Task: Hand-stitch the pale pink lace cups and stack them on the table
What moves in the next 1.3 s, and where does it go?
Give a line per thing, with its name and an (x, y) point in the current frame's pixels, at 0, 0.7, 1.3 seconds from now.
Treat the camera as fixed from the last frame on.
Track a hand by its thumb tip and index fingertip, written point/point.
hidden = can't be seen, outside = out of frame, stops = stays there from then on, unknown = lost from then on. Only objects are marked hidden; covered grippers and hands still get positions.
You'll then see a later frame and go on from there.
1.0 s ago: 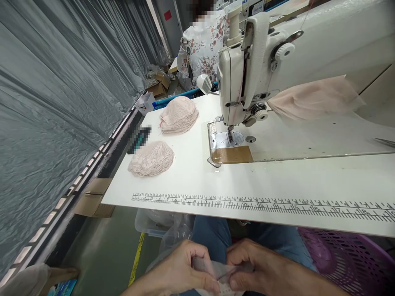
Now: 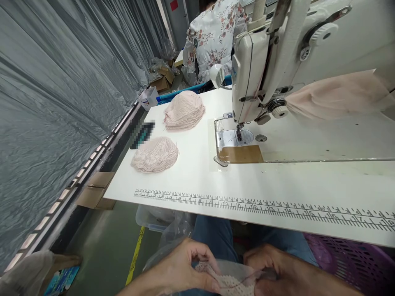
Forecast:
pale pink lace cup with sheer mesh: (233, 281) (238, 284) (240, 286)
left hand: outside/(219, 277) (233, 295)/(223, 276) outside/(229, 287)

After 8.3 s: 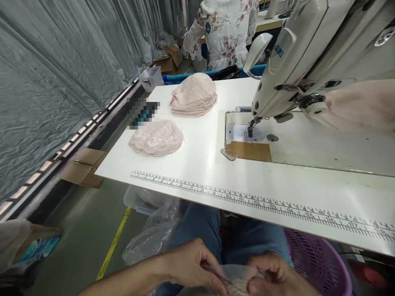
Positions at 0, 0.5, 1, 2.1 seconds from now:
left hand: outside/(230, 286) outside/(231, 293) outside/(227, 288) (225, 290)/(224, 280)

